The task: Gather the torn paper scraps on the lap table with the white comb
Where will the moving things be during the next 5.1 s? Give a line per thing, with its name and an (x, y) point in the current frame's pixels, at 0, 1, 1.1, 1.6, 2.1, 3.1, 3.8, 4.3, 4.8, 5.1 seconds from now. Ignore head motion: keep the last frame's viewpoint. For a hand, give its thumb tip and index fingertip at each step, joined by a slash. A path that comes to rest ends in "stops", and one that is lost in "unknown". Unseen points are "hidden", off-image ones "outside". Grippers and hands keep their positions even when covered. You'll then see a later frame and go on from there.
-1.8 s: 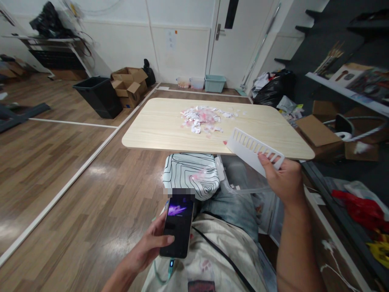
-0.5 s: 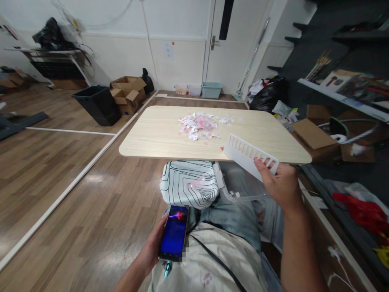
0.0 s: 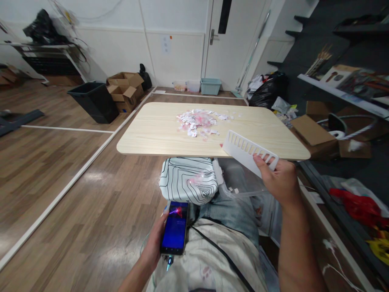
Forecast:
white slotted comb: (249, 153) (249, 154) (249, 154) (250, 149) (244, 151) (246, 154) (247, 153) (240, 155) (247, 149) (246, 152)
left hand: (169, 211)/(176, 208) (166, 213)/(166, 213) (168, 213)/(169, 213) (168, 211)/(170, 210) (167, 211)/(170, 209) (171, 211)/(172, 217) unknown
right hand: (253, 156)/(256, 168) (253, 157)/(253, 166) (254, 157)/(251, 165) (252, 153)/(252, 164) (248, 154)/(250, 165) (251, 157)/(253, 168) (250, 157)/(249, 165) (244, 158)/(245, 170) (252, 153)/(251, 163) (251, 156)/(250, 165)

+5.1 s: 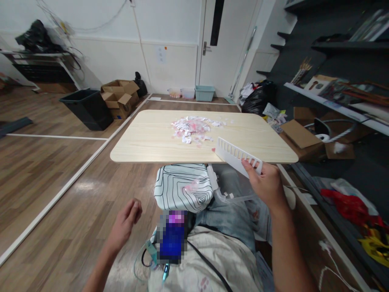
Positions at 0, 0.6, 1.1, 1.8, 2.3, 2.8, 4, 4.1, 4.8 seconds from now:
white slotted comb: (239, 157) (222, 150) (221, 152) (220, 150) (214, 151) (212, 157) (203, 160) (204, 160) (213, 172)
left hand: (141, 199)/(138, 213) (159, 134)/(158, 129) (160, 135)/(160, 132) stops
right hand: (243, 161)/(243, 170) (227, 152)/(224, 157) (227, 153)/(228, 165) (223, 152)/(219, 152) (218, 154)/(212, 152) (219, 162)/(210, 157) (209, 163)/(200, 159) (210, 163)/(201, 160) (217, 172)/(204, 171)

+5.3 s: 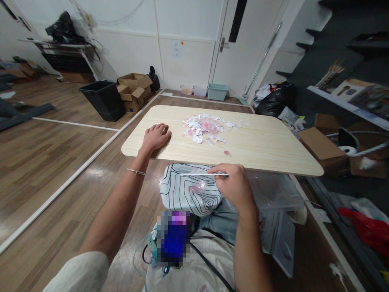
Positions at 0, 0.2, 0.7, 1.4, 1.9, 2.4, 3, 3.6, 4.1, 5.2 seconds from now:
white slotted comb: (205, 174) (203, 177) (210, 172) (242, 164) (256, 153) (263, 157) (237, 154) (238, 157) (239, 154) (242, 155)
small pink paper scrap: (226, 152) (226, 152) (226, 152) (226, 152) (226, 152) (226, 152) (207, 150) (207, 149) (207, 150) (213, 146)
right hand: (217, 176)/(205, 174) (216, 178)/(204, 176) (224, 177)/(210, 173) (244, 169)/(232, 163) (259, 163)/(257, 154) (267, 165)/(274, 156) (243, 160)/(246, 156) (244, 163)/(254, 152) (246, 162)/(254, 154) (247, 162)/(255, 156)

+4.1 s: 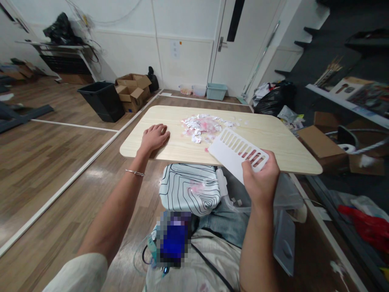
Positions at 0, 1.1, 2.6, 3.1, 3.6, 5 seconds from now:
small pink paper scrap: (206, 149) (212, 146) hidden (213, 145) (213, 145) hidden

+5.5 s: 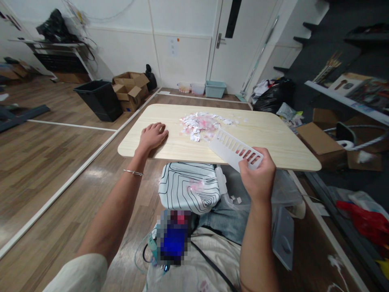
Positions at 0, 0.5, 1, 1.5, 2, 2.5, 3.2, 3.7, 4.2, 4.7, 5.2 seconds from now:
white slotted comb: (236, 150) (233, 150) (234, 151) (232, 152) (231, 152) (233, 153) (236, 152) (233, 155) (244, 151) (238, 151) (236, 155)
right hand: (241, 160)/(247, 152) (239, 156)/(245, 151) (240, 159)/(247, 149) (239, 160)/(243, 152) (239, 161)/(241, 155) (240, 161)/(245, 155) (243, 160)/(244, 156) (240, 161)/(239, 157) (250, 160)/(250, 154) (243, 159)/(242, 154) (241, 160)/(240, 157)

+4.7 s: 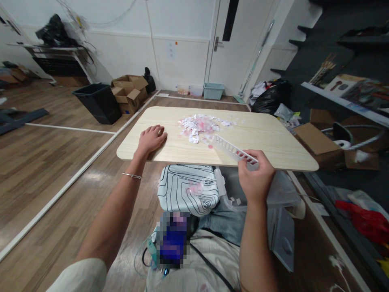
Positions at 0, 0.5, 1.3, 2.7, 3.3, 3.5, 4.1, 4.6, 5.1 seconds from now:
white slotted comb: (236, 152) (233, 157) (231, 154) (232, 156) (231, 157) (232, 157) (230, 158) (231, 158) (231, 155)
small pink paper scrap: (210, 147) (206, 151) (205, 150) hidden hidden hidden (204, 152) (204, 153) (202, 156)

